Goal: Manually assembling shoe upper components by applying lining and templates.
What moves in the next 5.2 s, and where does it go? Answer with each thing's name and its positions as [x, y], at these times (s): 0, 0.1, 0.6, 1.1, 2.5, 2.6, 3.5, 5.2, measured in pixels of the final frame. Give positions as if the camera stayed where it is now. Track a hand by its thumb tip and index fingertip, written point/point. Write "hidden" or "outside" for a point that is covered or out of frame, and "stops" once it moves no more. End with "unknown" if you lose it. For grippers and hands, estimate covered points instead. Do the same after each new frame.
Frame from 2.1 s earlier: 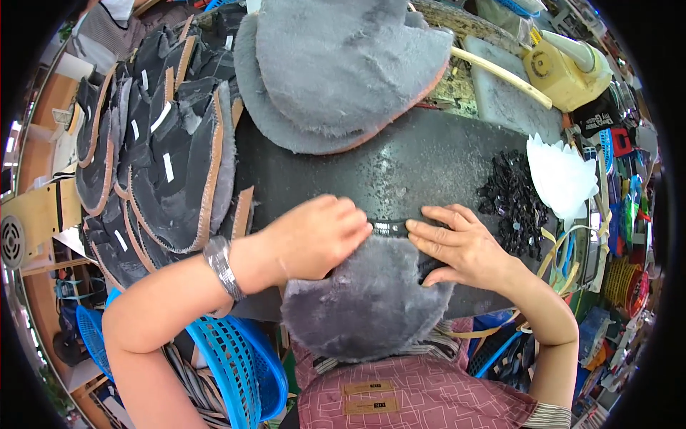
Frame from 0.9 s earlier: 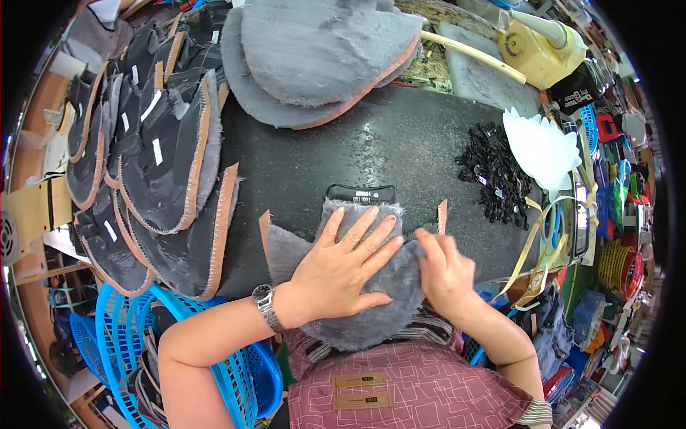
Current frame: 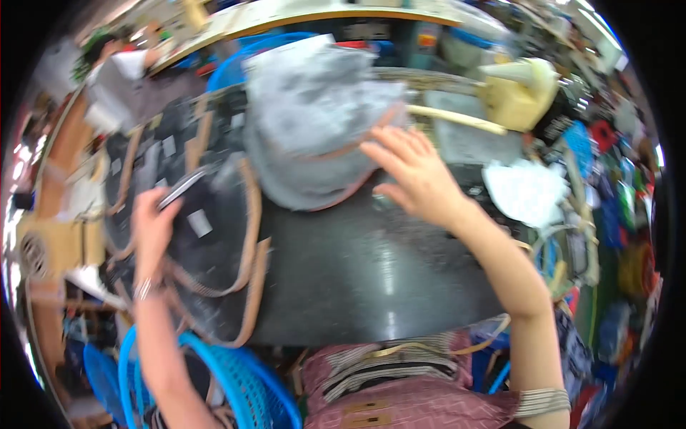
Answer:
grey fur-lined shoe upper: [206, 227] [183, 271] [384, 297] [378, 311] [378, 311] [378, 311] [374, 296] [362, 316]
white crescent toe stiffener: hidden hidden [515, 196] [593, 157] [401, 347] [383, 341] [373, 328] hidden
left hand: [173, 205]/[167, 191] [115, 264]/[106, 242] [389, 218]/[400, 179] [489, 218]/[490, 206] [372, 333]/[354, 272] [336, 323]/[321, 272] [355, 240]/[339, 207] [341, 269]/[349, 255]
right hand: [390, 185]/[375, 146] [460, 182]/[463, 157] [510, 193]/[512, 172] [605, 159]/[600, 150] [389, 329]/[382, 319] [409, 324]/[401, 318] [396, 244]/[416, 239] [392, 280]/[384, 263]

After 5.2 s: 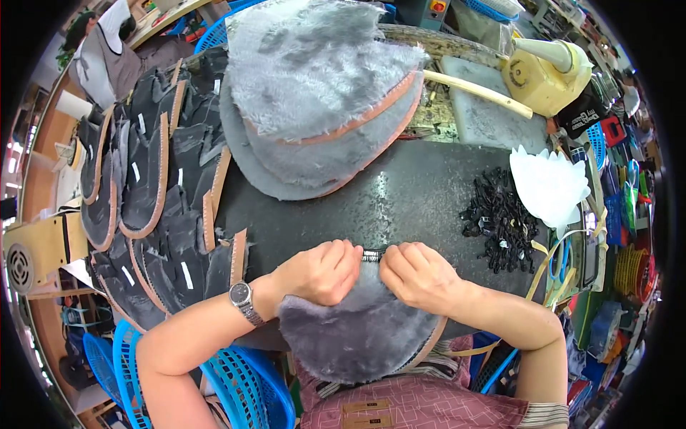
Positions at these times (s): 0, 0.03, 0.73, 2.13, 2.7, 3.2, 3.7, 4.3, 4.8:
grey fur-lined shoe upper: [362, 324] [362, 322] [354, 330] [354, 333] [354, 323] [439, 282] [277, 76] [184, 140] [117, 212]
stack of fur-lined shoe uppers: [319, 150] [319, 150] [319, 150] [319, 150] [319, 150] [319, 150] [347, 115] [119, 155] [144, 211]
left hand: [340, 265]/[349, 250] [343, 268]/[352, 253] [356, 264]/[364, 262] [323, 266]/[329, 251] [319, 276]/[333, 262] [186, 233]/[173, 165] [323, 128]/[312, 80] [101, 203]/[125, 167] [445, 394]/[468, 329]
right hand: [398, 279]/[390, 261] [399, 280]/[391, 261] [432, 339]/[422, 328] [360, 267]/[357, 254] [362, 324]/[348, 295] [470, 323]/[458, 330] [417, 96]/[406, 99] [133, 268]/[100, 179] [314, 55]/[331, 22]

